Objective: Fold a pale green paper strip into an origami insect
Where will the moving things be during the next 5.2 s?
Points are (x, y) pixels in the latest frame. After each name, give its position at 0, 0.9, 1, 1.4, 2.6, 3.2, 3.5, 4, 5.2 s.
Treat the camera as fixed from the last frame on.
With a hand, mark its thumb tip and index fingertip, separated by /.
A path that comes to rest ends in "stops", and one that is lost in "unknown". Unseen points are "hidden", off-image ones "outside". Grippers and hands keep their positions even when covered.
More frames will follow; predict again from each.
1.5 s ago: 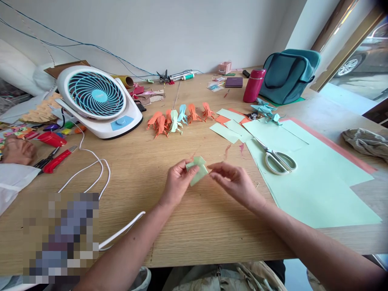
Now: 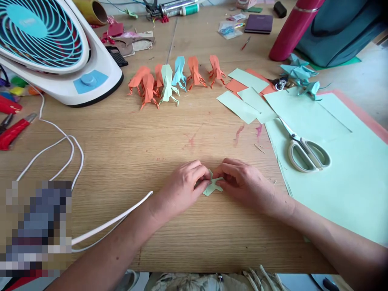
pale green folded paper: (212, 186) (209, 183) (209, 182) (208, 182) (210, 182) (207, 181) (206, 180) (208, 182) (211, 185)
left hand: (205, 180)/(207, 184) (205, 183)/(204, 192) (203, 185)/(204, 192) (202, 190)/(209, 191) (201, 197)/(216, 188) (194, 201)/(213, 189) (194, 203)/(212, 188) (198, 201)/(209, 187) (209, 184)/(214, 188)
right hand: (221, 181)/(217, 183) (223, 182)/(218, 189) (224, 184)/(218, 190) (229, 193)/(220, 194) (240, 194)/(228, 188) (233, 192)/(225, 193) (228, 190)/(221, 192) (227, 190)/(219, 192) (226, 187)/(217, 188)

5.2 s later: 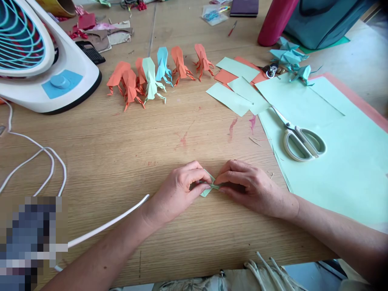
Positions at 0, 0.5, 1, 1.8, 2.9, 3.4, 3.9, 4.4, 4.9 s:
right hand: (223, 186)/(215, 187) (222, 184)/(217, 188) (222, 187)/(219, 191) (219, 185)/(219, 190) (221, 182)/(223, 190) (221, 182)/(224, 190) (222, 180)/(219, 186) (230, 193)/(216, 190) (227, 194)/(216, 189)

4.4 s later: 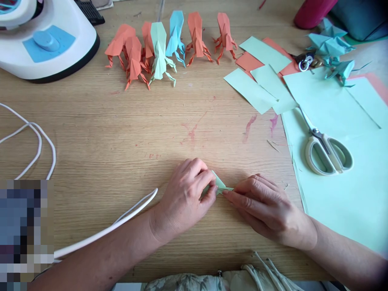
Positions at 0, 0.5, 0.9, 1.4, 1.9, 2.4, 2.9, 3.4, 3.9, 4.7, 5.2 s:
left hand: (212, 183)/(212, 189) (211, 184)/(211, 190) (207, 180)/(209, 188) (207, 182)/(208, 187) (207, 181)/(208, 186) (207, 181)/(210, 185) (203, 183)/(212, 184) (214, 183)/(212, 183) (219, 185)/(212, 183) (217, 186)/(217, 186) (215, 185)/(216, 187)
right hand: (239, 201)/(224, 197) (235, 201)/(224, 194) (235, 201)/(224, 193) (232, 201)/(219, 191) (237, 199)/(229, 196) (246, 199)/(234, 191) (240, 200)/(230, 195) (243, 201)/(231, 197) (243, 192)/(233, 190) (233, 192)/(230, 193) (229, 187)/(231, 193)

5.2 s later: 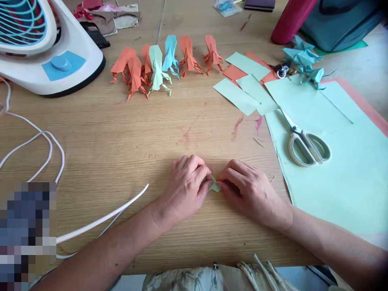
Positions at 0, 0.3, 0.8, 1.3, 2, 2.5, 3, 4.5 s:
pale green folded paper: (212, 184) (211, 184) (208, 186) (201, 177) (196, 180) (198, 176) stops
left hand: (208, 180)/(209, 182) (205, 178)/(207, 181) (206, 184)/(207, 176) (201, 173)/(201, 165) (202, 172)/(196, 167) (203, 173)/(192, 179) (205, 177)/(193, 179) (200, 178)/(190, 179)
right hand: (220, 181)/(223, 186) (222, 179)/(223, 186) (228, 178)/(220, 181) (237, 168)/(230, 166) (189, 182)/(203, 182) (193, 180)/(208, 182) (195, 181)/(210, 183) (198, 182)/(212, 184)

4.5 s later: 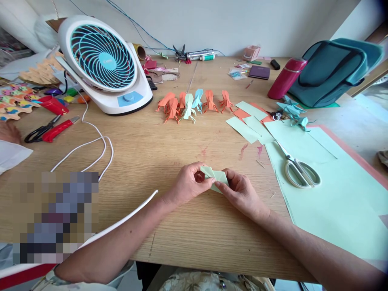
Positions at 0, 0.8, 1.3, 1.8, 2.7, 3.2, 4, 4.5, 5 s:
pale green folded paper: (215, 178) (214, 181) (215, 180) (218, 181) (220, 186) (219, 185) (213, 188) stops
left hand: (215, 181)/(207, 181) (209, 186)/(207, 183) (215, 182)/(207, 184) (215, 180)/(209, 182) (214, 186)/(211, 185) (213, 186)/(210, 191) (205, 190)/(206, 195) (202, 188)/(205, 193) (201, 189)/(202, 192)
right hand: (213, 183)/(223, 188) (213, 186)/(222, 191) (215, 183)/(223, 189) (218, 184)/(229, 191) (223, 189)/(220, 179) (221, 189)/(220, 190) (216, 191)/(214, 197) (215, 190)/(213, 194) (213, 189)/(213, 194)

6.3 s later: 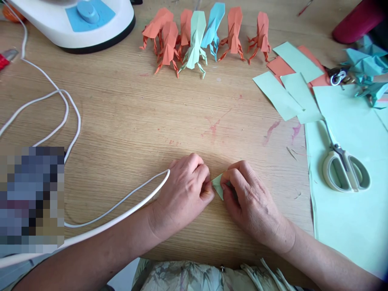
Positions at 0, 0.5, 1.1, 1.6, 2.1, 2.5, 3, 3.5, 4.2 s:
pale green folded paper: (219, 185) (222, 186) (224, 185) (224, 185) (226, 185) (226, 186) (226, 185) (226, 186) (233, 185)
left hand: (205, 179)/(205, 184) (203, 179)/(204, 184) (204, 179)/(204, 185) (205, 179)/(205, 184) (209, 180)/(204, 183) (207, 180)/(209, 181) (211, 179)/(211, 183) (210, 176)/(212, 178) (215, 182)/(214, 182)
right hand: (229, 184)/(223, 189) (235, 185)/(225, 189) (236, 199)/(218, 187) (239, 202)/(224, 191) (242, 203)/(224, 193) (245, 201)/(227, 196) (244, 200)/(227, 190) (244, 202)/(223, 188) (235, 191)/(232, 173)

